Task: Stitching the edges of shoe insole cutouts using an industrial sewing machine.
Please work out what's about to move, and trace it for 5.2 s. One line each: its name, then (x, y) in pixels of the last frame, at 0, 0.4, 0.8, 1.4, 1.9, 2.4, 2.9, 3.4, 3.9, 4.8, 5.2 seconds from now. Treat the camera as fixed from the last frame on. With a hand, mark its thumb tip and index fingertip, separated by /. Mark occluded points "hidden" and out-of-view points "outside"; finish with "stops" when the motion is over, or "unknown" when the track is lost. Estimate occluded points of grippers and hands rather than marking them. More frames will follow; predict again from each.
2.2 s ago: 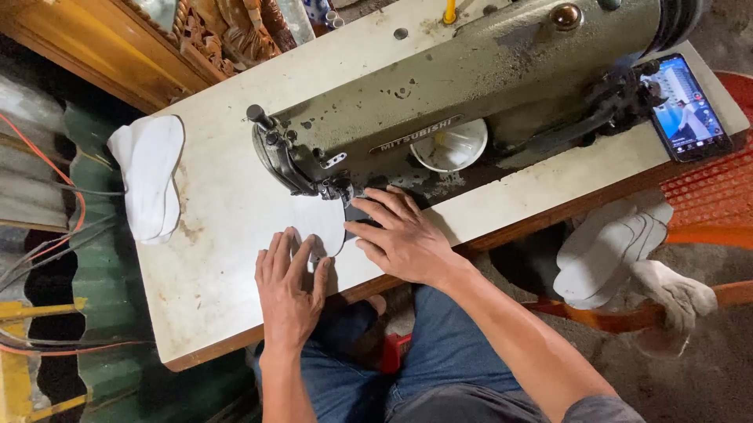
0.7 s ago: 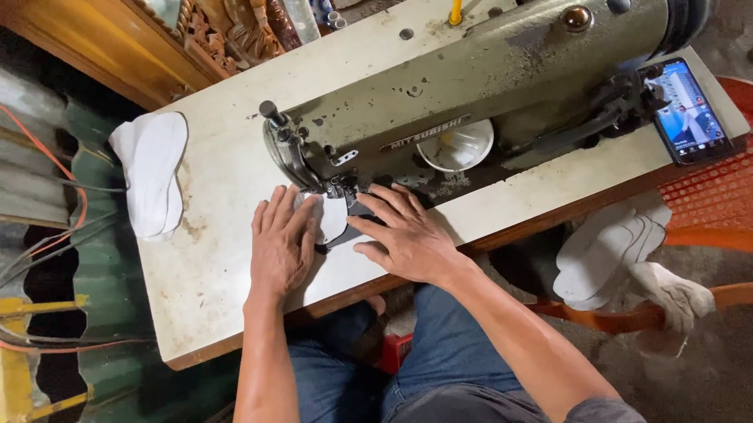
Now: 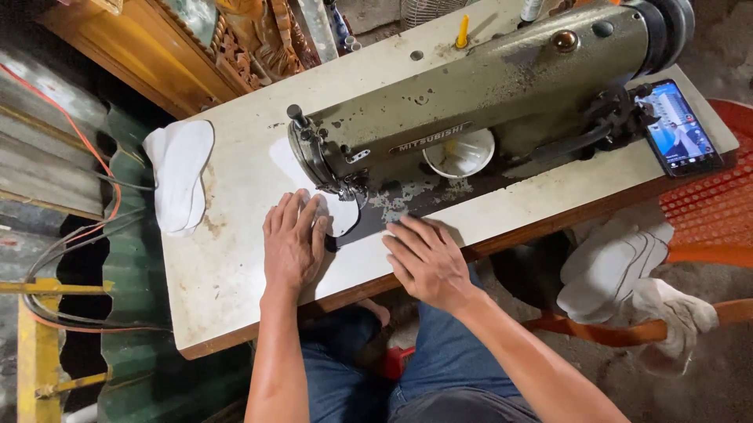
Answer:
white shoe insole cutout: (311, 188) (307, 189) (307, 189) (305, 213) (312, 225) (325, 229) (339, 244) (347, 240) (347, 238) (346, 235) (346, 230)
left hand: (325, 221)/(317, 201) (324, 222)/(316, 202) (332, 222)/(319, 203) (339, 239)/(325, 221) (341, 250)/(326, 231) (335, 271)/(316, 252) (367, 304)/(348, 280) (377, 314)/(365, 286) (371, 300)/(357, 272) (372, 280)/(347, 247) (372, 287)/(346, 242)
right hand: (386, 257)/(382, 237) (410, 293)/(401, 267) (415, 291)/(408, 266) (414, 290)/(405, 267) (413, 288)/(403, 268) (418, 286)/(408, 265) (417, 284)/(408, 265) (414, 286)/(407, 266) (414, 285)/(405, 268) (639, 182)/(653, 156) (685, 124)/(724, 72)

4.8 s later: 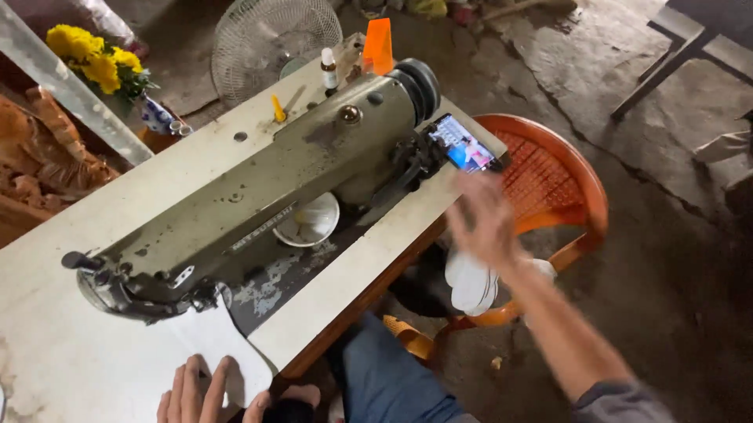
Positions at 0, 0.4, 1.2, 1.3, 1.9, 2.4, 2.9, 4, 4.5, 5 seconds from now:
white shoe insole cutout: (219, 347) (214, 344) (214, 335) (215, 336) (214, 335) (208, 330) (205, 329) (197, 327) (201, 316) (189, 315)
left hand: (265, 384)/(225, 359) (266, 393)/(219, 357) (254, 384)/(199, 352) (252, 383)/(199, 351) (244, 379)/(191, 349) (243, 372)/(192, 343) (240, 357)/(188, 338) (214, 352)/(189, 333) (189, 329)/(188, 331) (193, 321)/(185, 327)
right hand: (453, 201)/(452, 181) (465, 148)/(473, 106) (476, 146)/(467, 145) (436, 208)/(430, 199) (260, 313)/(248, 302) (261, 323)/(250, 305) (258, 341)/(242, 328) (242, 342)/(233, 324) stops

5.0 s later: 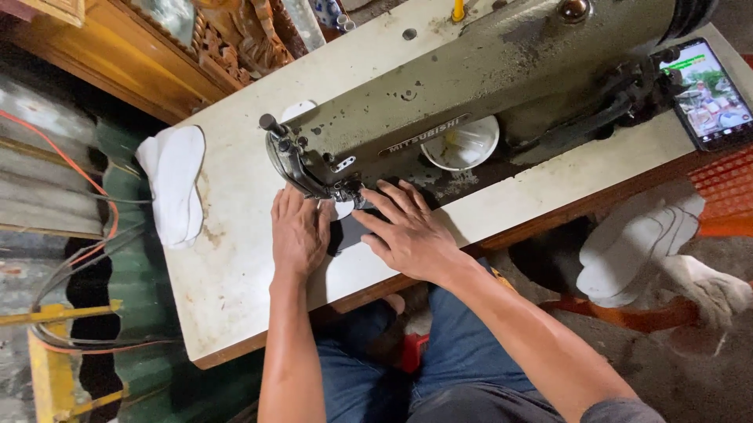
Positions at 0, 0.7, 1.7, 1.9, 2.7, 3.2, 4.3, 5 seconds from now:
white shoe insole cutout: (327, 200) (288, 192) (300, 236) (312, 246) (352, 252) (345, 253) (345, 238) (342, 232)
left hand: (330, 206)/(322, 209) (334, 222)/(322, 207) (344, 243)/(331, 223) (351, 252)/(329, 230) (380, 313)/(359, 284) (366, 311)/(348, 286) (356, 299)/(344, 274) (354, 286)/(340, 267)

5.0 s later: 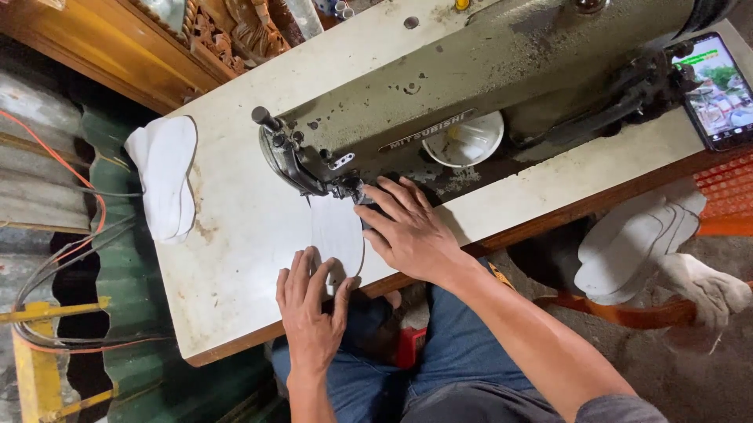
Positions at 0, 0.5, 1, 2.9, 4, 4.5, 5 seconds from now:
white shoe insole cutout: (335, 228) (333, 221) (330, 217) (317, 213) (331, 203) (292, 203) (291, 221)
left hand: (348, 283)/(333, 263) (342, 276)/(328, 254) (347, 267)/(324, 232) (332, 251)/(315, 226) (338, 227)/(320, 205) (339, 232)/(311, 204) (338, 243)/(316, 216)
right hand: (368, 231)/(358, 207) (368, 231)/(358, 208) (366, 233)/(359, 211) (381, 234)/(378, 210) (372, 229)/(361, 202) stops

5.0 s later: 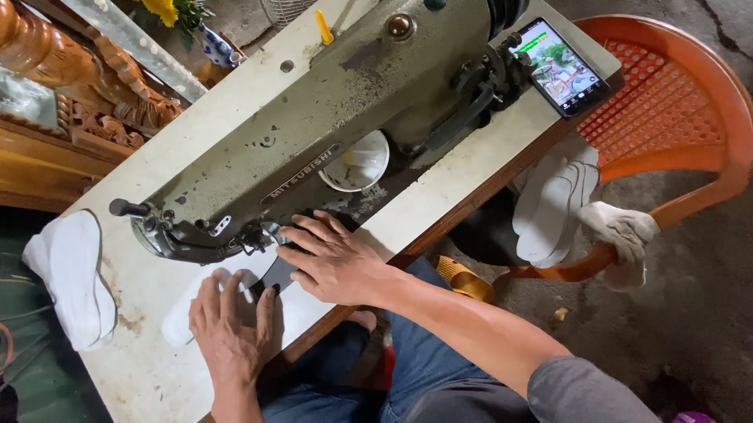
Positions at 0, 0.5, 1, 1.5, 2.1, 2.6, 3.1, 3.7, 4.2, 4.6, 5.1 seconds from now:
white shoe insole cutout: (214, 288) (233, 293) (254, 293) (274, 297) (272, 292) (271, 286) (271, 280) (267, 279) (267, 273) (264, 268) (264, 266)
left hand: (270, 294)/(240, 274) (260, 303)/(235, 291) (287, 335)/(266, 319) (328, 347)/(302, 327) (317, 349)/(291, 327) (306, 343)/(285, 325) (299, 333)/(283, 319) (293, 324)/(275, 306) (295, 317)/(272, 289) (295, 309)/(270, 286) (286, 301)/(263, 278)

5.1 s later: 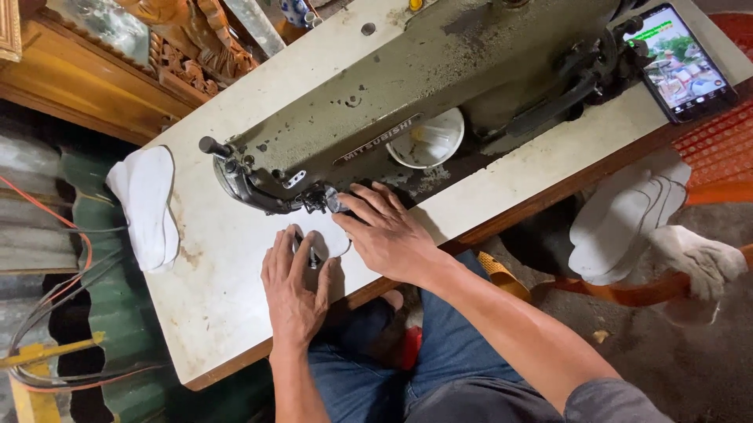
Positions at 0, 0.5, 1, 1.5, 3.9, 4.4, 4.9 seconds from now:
white shoe insole cutout: (315, 226) (312, 224) (310, 221) (302, 221) (311, 208) (305, 209) (288, 205)
left hand: (330, 263)/(312, 236) (317, 260)/(308, 234) (323, 255)/(305, 226) (303, 250)/(290, 222) (305, 219)/(290, 209) (307, 217)/(291, 194) (296, 222)/(284, 195)
right hand: (353, 232)/(336, 217) (352, 235)/(336, 219) (350, 236)/(336, 222) (354, 238)/(341, 224) outside unknown

